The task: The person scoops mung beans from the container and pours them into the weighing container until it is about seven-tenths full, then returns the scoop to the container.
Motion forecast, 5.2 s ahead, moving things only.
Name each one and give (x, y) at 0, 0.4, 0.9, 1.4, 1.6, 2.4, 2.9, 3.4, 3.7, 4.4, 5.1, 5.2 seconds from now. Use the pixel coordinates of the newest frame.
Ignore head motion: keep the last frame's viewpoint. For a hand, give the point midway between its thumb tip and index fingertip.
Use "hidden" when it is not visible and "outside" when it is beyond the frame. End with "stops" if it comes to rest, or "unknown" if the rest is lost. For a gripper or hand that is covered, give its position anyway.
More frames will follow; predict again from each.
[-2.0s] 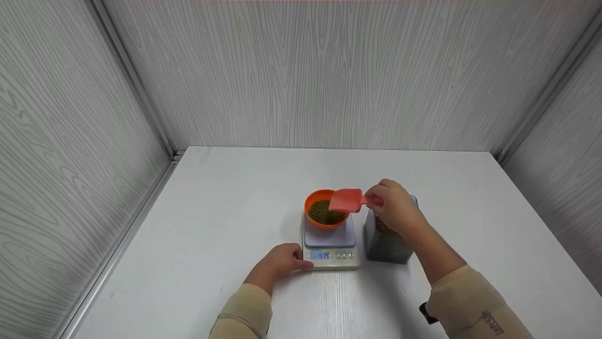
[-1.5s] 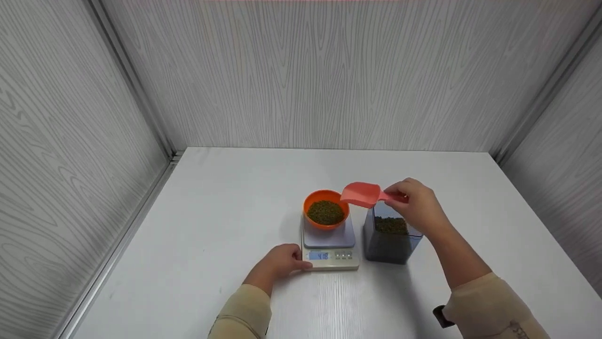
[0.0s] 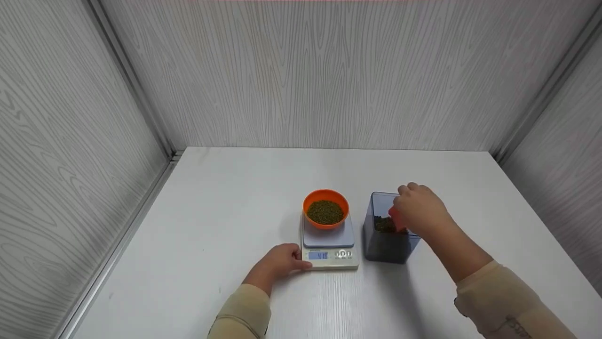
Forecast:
red plastic scoop: (396, 217) (393, 225) (395, 230) (388, 229) (386, 229) (385, 227) (393, 222) (399, 223) (401, 223) (407, 222) stops
right hand: (403, 207) (396, 213) (398, 218) (391, 220) (391, 220) (389, 224) (398, 219) (407, 220) (411, 220) (418, 220) stops

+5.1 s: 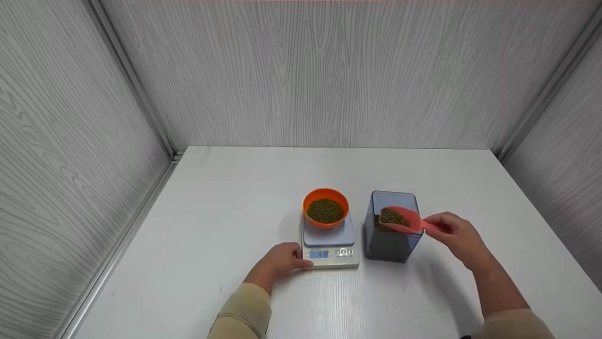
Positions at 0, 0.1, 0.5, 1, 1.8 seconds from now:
red plastic scoop: (409, 219) (409, 219) (406, 210) (379, 198) (367, 197)
right hand: (420, 221) (420, 220) (415, 211) (390, 197) (377, 195)

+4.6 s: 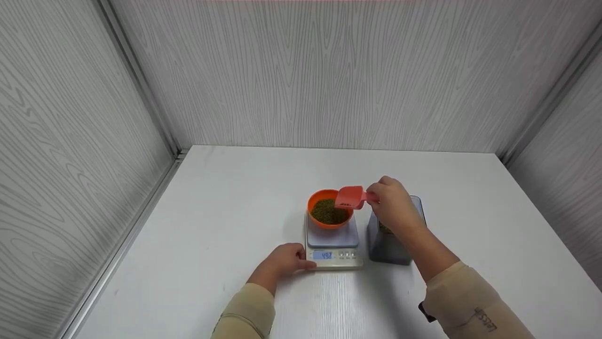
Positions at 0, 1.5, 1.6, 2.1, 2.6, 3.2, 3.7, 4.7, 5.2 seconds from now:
red plastic scoop: (353, 197) (409, 213) (409, 215) (399, 222) (396, 229) (394, 230) (390, 229) (396, 224) (403, 223)
right hand: (363, 193) (422, 204) (421, 206) (406, 215) (404, 220) (399, 224) (394, 225) (406, 220) (414, 221)

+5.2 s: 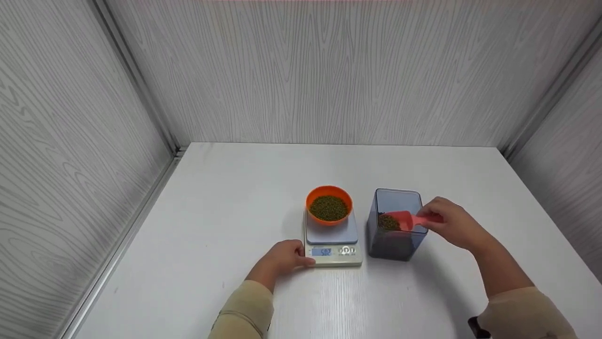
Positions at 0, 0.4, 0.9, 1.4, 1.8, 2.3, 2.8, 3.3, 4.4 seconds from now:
red plastic scoop: (403, 219) (406, 220) (414, 219) (415, 219) (411, 207) (386, 194) (371, 195) (369, 196) (358, 196)
right hand: (414, 216) (419, 217) (428, 218) (427, 218) (423, 208) (399, 195) (383, 195) (378, 196) (371, 195)

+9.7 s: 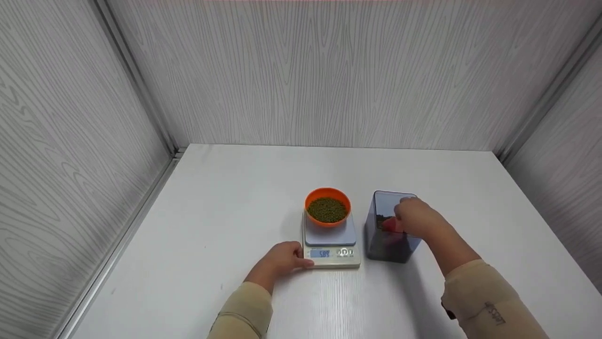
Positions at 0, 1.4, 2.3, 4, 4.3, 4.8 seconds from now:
red plastic scoop: (392, 225) (388, 222) (397, 221) (409, 209) (398, 199) (374, 198)
right hand: (397, 219) (393, 216) (404, 217) (419, 208) (408, 199) (382, 199)

